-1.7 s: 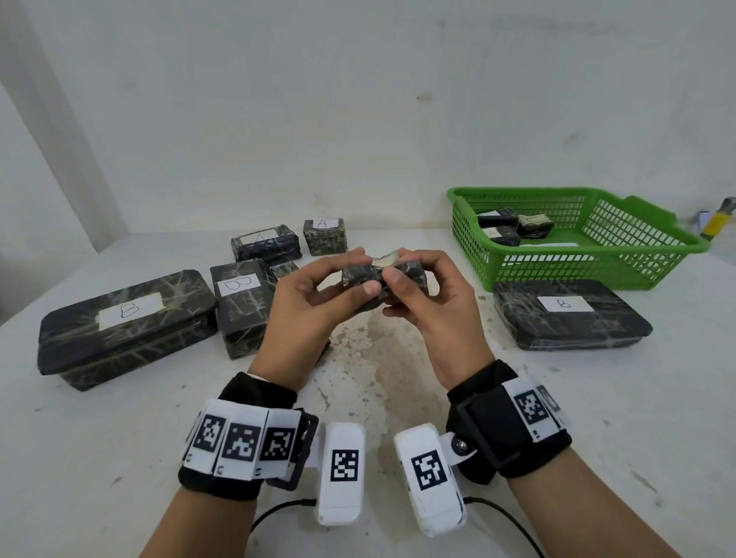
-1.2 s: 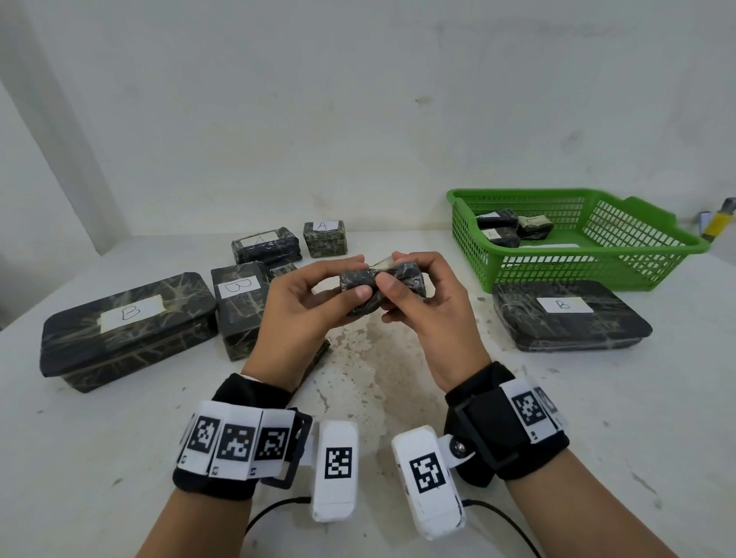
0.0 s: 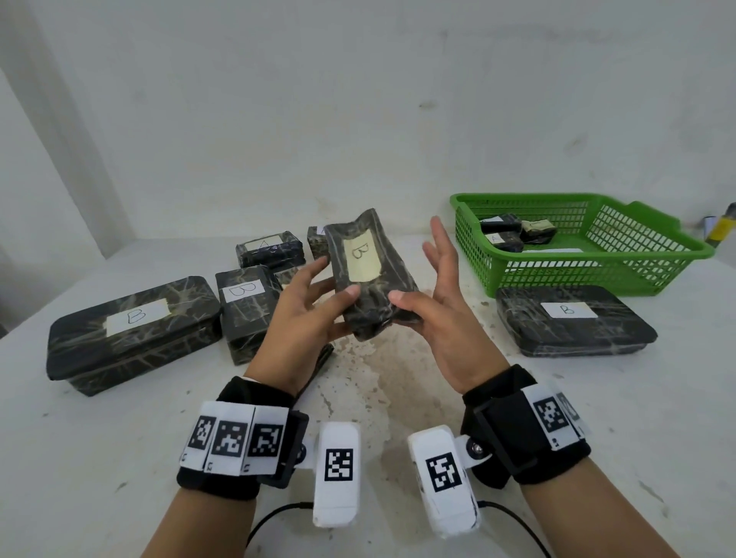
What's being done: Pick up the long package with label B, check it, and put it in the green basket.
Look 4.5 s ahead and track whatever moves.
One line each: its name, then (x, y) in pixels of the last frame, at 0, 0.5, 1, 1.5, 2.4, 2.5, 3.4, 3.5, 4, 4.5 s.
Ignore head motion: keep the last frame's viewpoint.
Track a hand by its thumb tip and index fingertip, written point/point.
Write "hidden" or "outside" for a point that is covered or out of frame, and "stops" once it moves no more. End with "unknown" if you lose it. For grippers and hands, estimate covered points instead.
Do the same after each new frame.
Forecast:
long dark wrapped package with yellow label B: (369, 273) (384, 286) (390, 283) (373, 281) (378, 287) (378, 287) (374, 281) (376, 280) (375, 281) (377, 287)
left hand: (352, 287)/(334, 255) (363, 332)/(356, 253) (348, 264)/(367, 237) (356, 273)/(366, 252) (359, 279)/(370, 255) (357, 279)/(369, 255) (363, 287)/(365, 266) (365, 286)/(364, 262) (360, 283)/(366, 264) (358, 287)/(370, 273)
right hand: (387, 286)/(428, 214) (402, 297)/(408, 255) (398, 313)/(406, 263) (412, 301)/(392, 243) (409, 266)/(386, 240) (407, 270)/(380, 244) (384, 277)/(378, 259) (387, 282)/(379, 262) (388, 281)/(381, 264) (384, 284)/(381, 273)

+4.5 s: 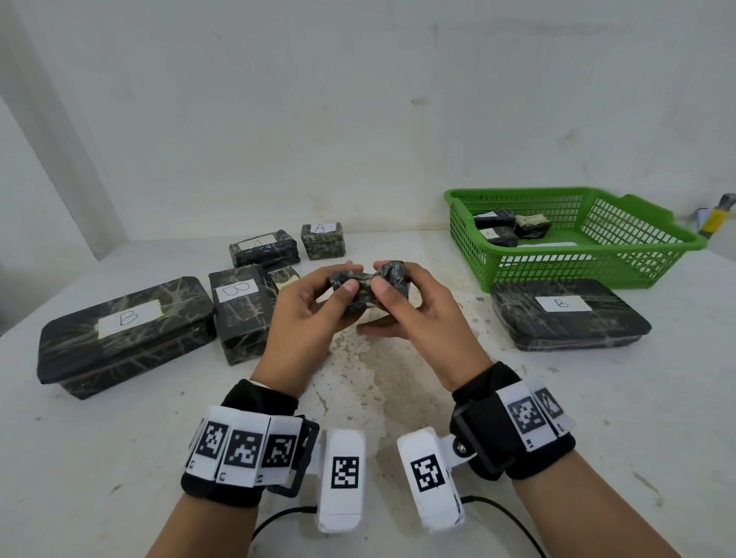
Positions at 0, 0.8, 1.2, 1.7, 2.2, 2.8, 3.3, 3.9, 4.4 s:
long dark wrapped package with yellow label B: (369, 284) (371, 274) (351, 254) (398, 252) (532, 201) (539, 221) (521, 250) (522, 254) (515, 236)
left hand: (350, 285)/(362, 270) (366, 285)/(361, 262) (278, 249)/(306, 248) (320, 256)/(345, 260) (450, 201)/(471, 217) (480, 221)/(464, 206) (476, 230)/(466, 207) (477, 229)/(462, 209) (397, 222)/(388, 213)
right hand: (376, 281)/(373, 270) (392, 266)/(394, 237) (414, 272)/(425, 246) (462, 238)/(468, 232) (585, 197)/(581, 208) (576, 203)/(584, 210) (555, 245)/(561, 248) (572, 251)/(572, 256) (479, 195)/(480, 196)

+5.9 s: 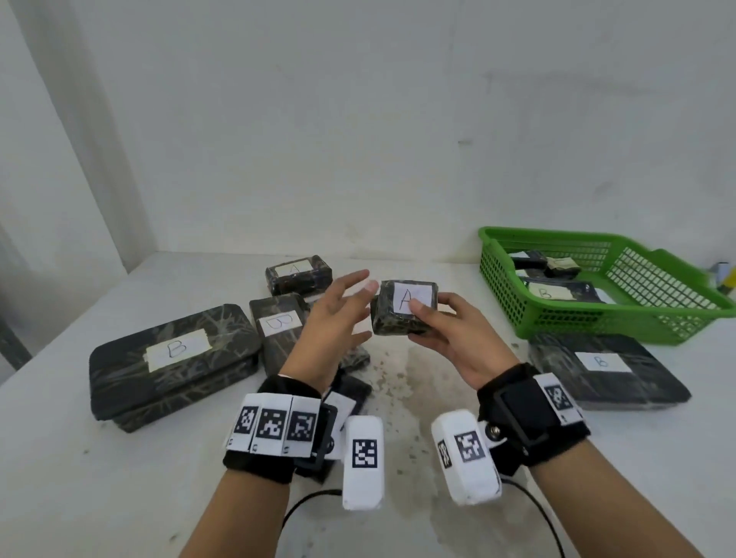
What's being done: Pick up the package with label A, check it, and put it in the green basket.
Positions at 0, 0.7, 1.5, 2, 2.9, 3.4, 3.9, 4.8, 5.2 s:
small dark wrapped package with white label A: (405, 307) (414, 341) (424, 350) (429, 350) (414, 336) (421, 336) (416, 342) (421, 340) (411, 338)
left hand: (372, 281)/(374, 269) (392, 323)/(410, 327) (404, 327)/(417, 336) (415, 338)/(426, 339) (395, 330)/(409, 329) (403, 330)/(416, 327) (398, 322)/(410, 336) (396, 308)/(402, 306) (399, 330)/(401, 309)
right hand: (411, 301)/(416, 297) (439, 322)/(427, 323) (442, 320)/(439, 338) (440, 321)/(435, 334) (423, 335)/(424, 307) (437, 327)/(430, 309) (436, 325)/(427, 322) (438, 322)/(442, 325) (443, 325)/(427, 305)

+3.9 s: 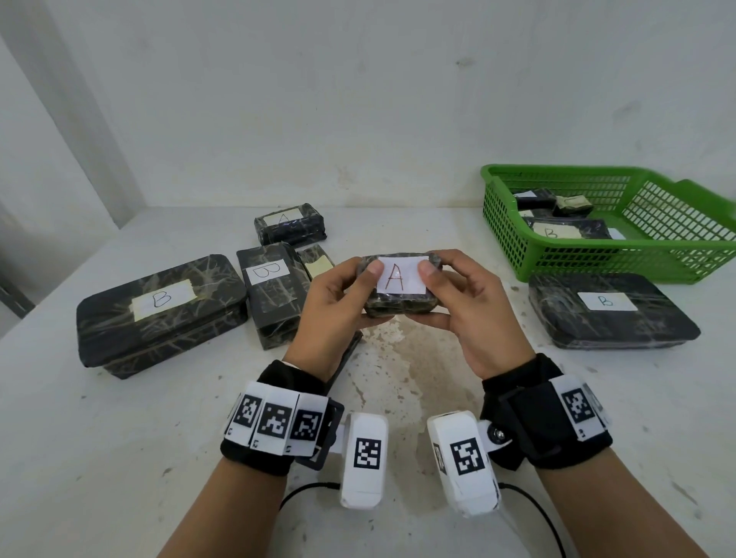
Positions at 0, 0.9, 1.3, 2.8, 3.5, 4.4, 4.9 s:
left hand: (380, 262)/(394, 277) (375, 246)/(387, 247) (383, 271)/(386, 250) (379, 271)/(384, 278) (386, 282)/(386, 252) (378, 282)/(389, 253) (389, 279)/(391, 258)
right hand: (422, 265)/(413, 262) (421, 259)/(427, 263) (428, 263)/(415, 246) (404, 278)/(405, 279) (417, 277)/(410, 261) (417, 270)/(411, 257) (417, 274)/(411, 265)

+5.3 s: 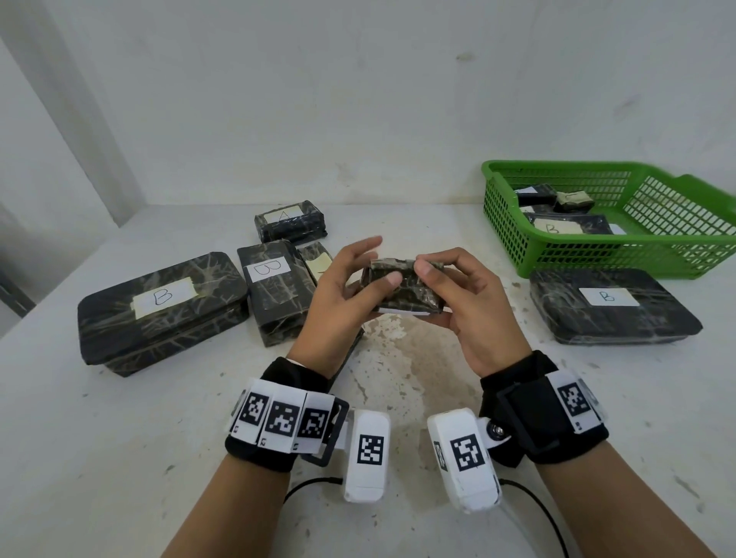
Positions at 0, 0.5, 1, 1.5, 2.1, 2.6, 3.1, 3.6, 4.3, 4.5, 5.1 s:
small dark wrapped package with white label A: (404, 286) (391, 276) (393, 282) (397, 292) (403, 296) (398, 296) (392, 287) (392, 275) (392, 274) (388, 280) (401, 288)
left hand: (400, 274)/(386, 241) (374, 262)/(384, 256) (367, 254)/(388, 259) (374, 258)/(395, 270) (384, 275)/(397, 269) (377, 271)/(395, 269) (367, 263)/(388, 260) (370, 260)/(375, 246) (381, 258)/(372, 228) (367, 261)/(377, 252) (385, 268)/(389, 266)
right hand: (420, 266)/(419, 263) (420, 264)/(412, 239) (420, 270)/(411, 253) (421, 262)/(427, 281) (419, 260)/(422, 280) (404, 276)/(411, 281) (397, 289)/(408, 270) (408, 282)/(415, 248) (421, 266)/(403, 254) (419, 269)/(403, 249) (424, 264)/(418, 276)

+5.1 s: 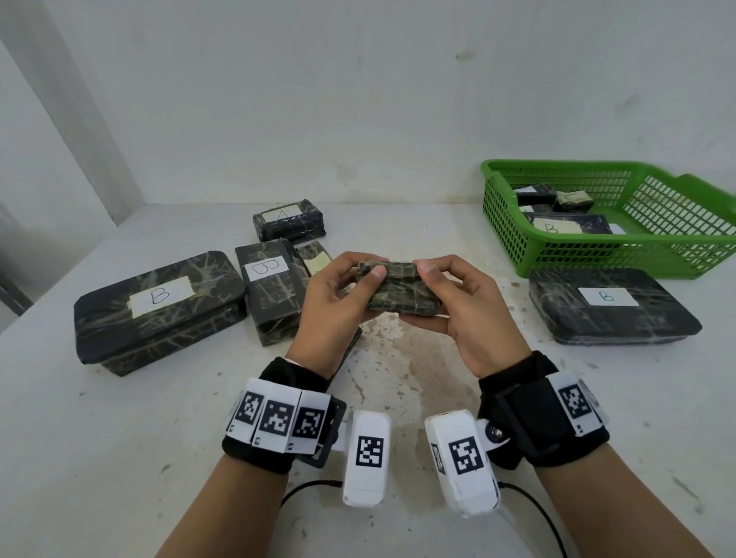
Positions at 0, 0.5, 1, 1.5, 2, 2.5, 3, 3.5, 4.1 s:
small dark wrapped package with white label A: (399, 288) (408, 288) (407, 287) (406, 284) (390, 282) (391, 274) (394, 273) (408, 275) (409, 281)
left hand: (383, 267)/(387, 265) (392, 273)/(396, 261) (385, 274)/(392, 258) (391, 280)/(392, 250) (375, 278)/(380, 253) (379, 275)/(378, 235) (386, 276)/(368, 234) (404, 284)/(401, 256) (405, 277)/(408, 265)
right hand: (423, 263)/(417, 275) (423, 264)/(422, 276) (415, 269)/(416, 272) (416, 268)/(416, 264) (405, 281)/(407, 256) (418, 269)/(409, 247) (424, 261)/(415, 249) (436, 253)/(415, 237) (433, 255)/(411, 251)

